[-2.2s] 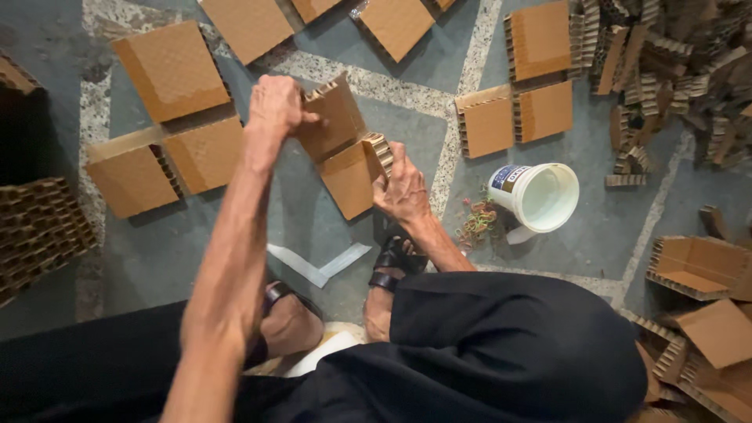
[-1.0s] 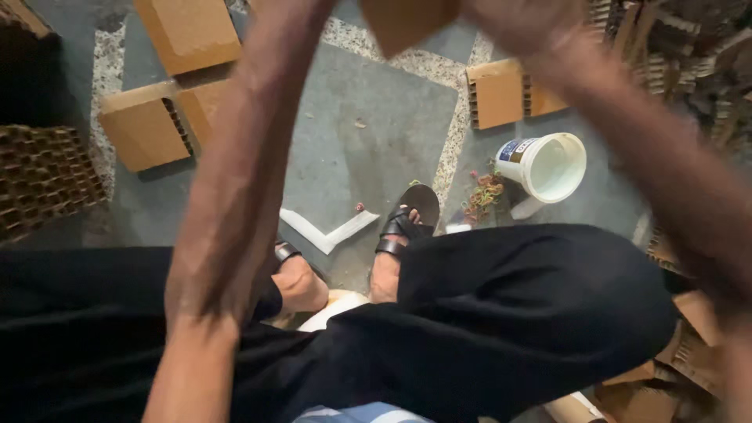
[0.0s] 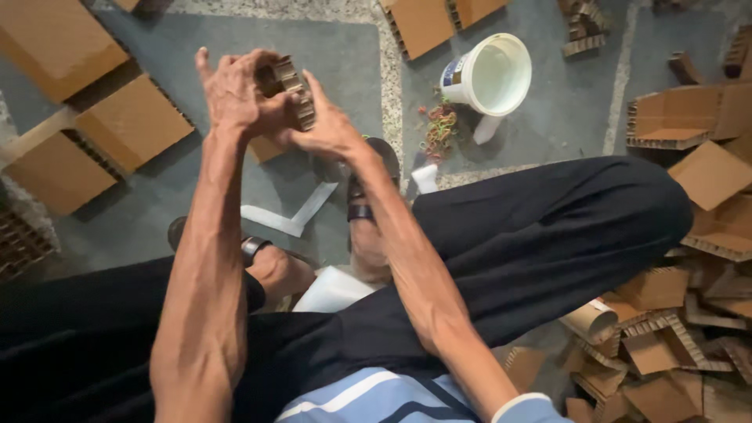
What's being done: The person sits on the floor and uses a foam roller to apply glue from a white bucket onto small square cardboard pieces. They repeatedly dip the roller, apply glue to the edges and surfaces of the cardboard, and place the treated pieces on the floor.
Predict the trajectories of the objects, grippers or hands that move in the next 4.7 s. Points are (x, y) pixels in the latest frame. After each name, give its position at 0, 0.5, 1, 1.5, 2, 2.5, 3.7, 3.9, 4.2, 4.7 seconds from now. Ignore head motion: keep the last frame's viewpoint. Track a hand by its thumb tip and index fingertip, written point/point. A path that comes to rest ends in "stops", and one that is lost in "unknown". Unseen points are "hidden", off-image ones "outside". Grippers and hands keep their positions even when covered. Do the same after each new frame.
folded honeycomb cardboard corner piece: (280, 106) (286, 105) (286, 115) (273, 121) (277, 124) (284, 121) (285, 112) (285, 112) (283, 120) (283, 118)
thin red rubber band: hidden (425, 117) (362, 96) (284, 90) (286, 88) (292, 95) (306, 143) (302, 130) (284, 85) (279, 89)
left hand: (290, 93)/(276, 57) (297, 92)/(281, 55) (293, 97)/(274, 62) (287, 93)/(279, 65) (279, 85)/(282, 86) (269, 75)/(270, 78) (267, 76)/(256, 38) (266, 75)/(253, 36) (270, 83)/(252, 36) (286, 108)/(233, 21)
right hand: (298, 119)/(313, 70) (414, 115)/(425, 110) (360, 86)/(362, 83) (297, 91)/(292, 84) (296, 92)/(300, 79) (311, 104)/(299, 100) (286, 149)/(326, 101) (282, 143)/(322, 93) (275, 108)/(286, 48) (287, 105)/(281, 66)

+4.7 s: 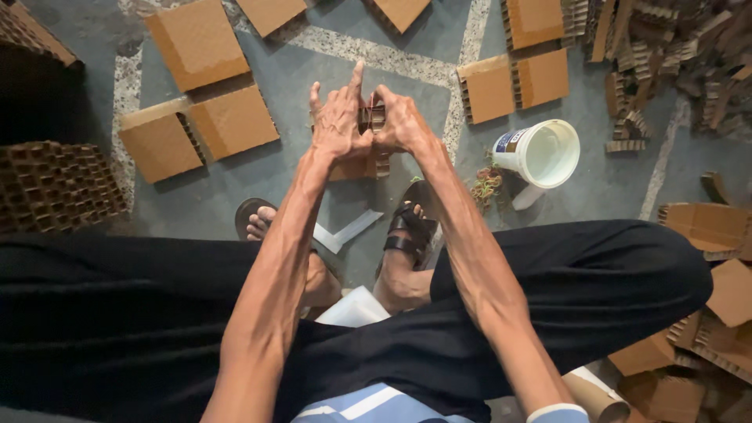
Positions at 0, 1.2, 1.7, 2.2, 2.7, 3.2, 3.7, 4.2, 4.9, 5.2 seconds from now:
folded honeycomb cardboard corner piece: (364, 143) (349, 147) (349, 146) (342, 127) (341, 122) (337, 131) (329, 126) (320, 132) (328, 143) (330, 143)
white L-shaped foam strip: (335, 242) (335, 242) (335, 242) (335, 242) (335, 242) (328, 246) (350, 214) (478, 114) (380, 168) (377, 160)
thin red rubber band: (369, 120) (354, 165) (352, 164) (351, 149) (349, 130) (348, 108) (341, 103) (331, 109) (337, 126) (344, 128)
left hand: (369, 136)/(353, 61) (309, 126)/(299, 111) (312, 142)/(309, 144) (373, 179)/(344, 131) (325, 141)/(318, 133) (252, 135)/(287, 121) (256, 143)/(281, 122) (288, 132)/(286, 118) (318, 137)/(302, 127) (327, 138)/(304, 130)
right hand: (371, 133)/(376, 103) (359, 158)/(372, 114) (362, 152)/(375, 111) (370, 144)/(403, 112) (361, 220)/(361, 202) (350, 226)/(346, 222) (370, 218)/(372, 208) (479, 145)/(482, 101) (397, 171)/(385, 115) (392, 151)/(388, 121)

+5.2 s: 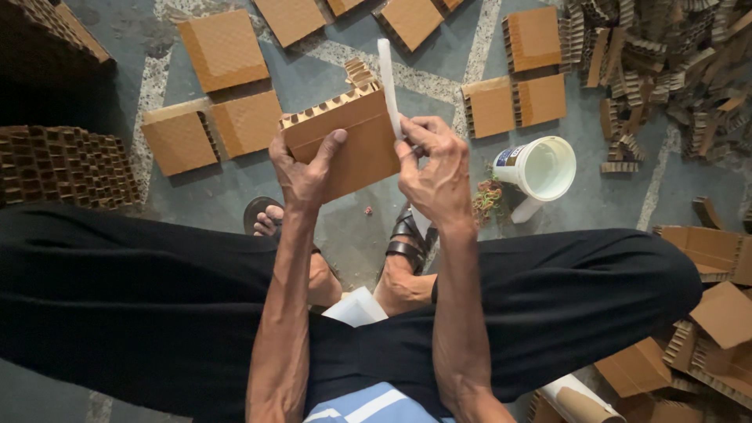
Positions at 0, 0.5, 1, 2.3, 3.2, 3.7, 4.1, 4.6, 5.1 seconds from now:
folded honeycomb cardboard corner piece: (344, 136) (343, 137) (345, 135) (359, 133) (364, 137) (365, 139) (379, 145) (380, 146) (387, 150)
white L-shaped foam strip: (395, 120) (394, 120) (395, 118) (429, 105) (452, 123) (454, 138) (462, 112) (459, 116) (466, 101)
thin red rubber band: (358, 123) (359, 123) (361, 123) (377, 126) (383, 132) (385, 134) (398, 144) (399, 147) (408, 151)
left hand: (342, 131)/(322, 124) (343, 132)/(320, 127) (341, 132)/(318, 128) (358, 134)/(332, 129) (363, 137)/(338, 130) (365, 140)/(340, 134) (380, 148)/(353, 140) (384, 151)/(358, 143) (386, 152)/(361, 142)
right hand: (401, 145)/(399, 117) (397, 139)/(397, 117) (405, 135)/(400, 122) (415, 138)/(417, 121) (427, 147)/(426, 136) (433, 165)/(433, 155) (440, 139)/(438, 125) (438, 142)/(437, 133) (445, 133)/(441, 121)

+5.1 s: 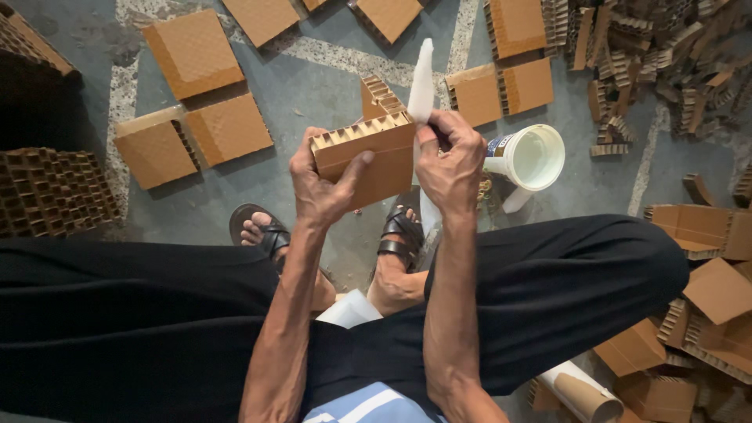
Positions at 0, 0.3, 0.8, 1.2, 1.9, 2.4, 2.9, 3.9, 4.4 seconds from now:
folded honeycomb cardboard corner piece: (367, 150) (338, 145) (349, 152) (366, 145) (363, 144) (364, 158) (365, 139) (352, 157) (319, 147)
white L-shaped foam strip: (421, 108) (456, 129) (439, 119) (419, 82) (363, 70) (374, 67) (390, 56) (372, 64) (413, 99)
thin red rubber band: (388, 150) (356, 135) (364, 144) (374, 131) (363, 125) (369, 160) (364, 165) (355, 175) (331, 156)
left hand: (365, 153)/(339, 144) (331, 140)/(314, 131) (315, 146)/(312, 128) (325, 136)/(329, 123) (295, 118)/(288, 116) (265, 137)/(279, 150) (337, 152)/(306, 128) (285, 141)/(306, 133) (273, 134)/(288, 131)
right hand: (425, 129)/(420, 117) (465, 127)/(457, 121) (445, 119)/(472, 99) (434, 116)/(420, 104) (423, 102)/(396, 104) (438, 107)/(394, 107) (439, 112)/(403, 107) (434, 113)/(395, 116) (404, 137)/(425, 102)

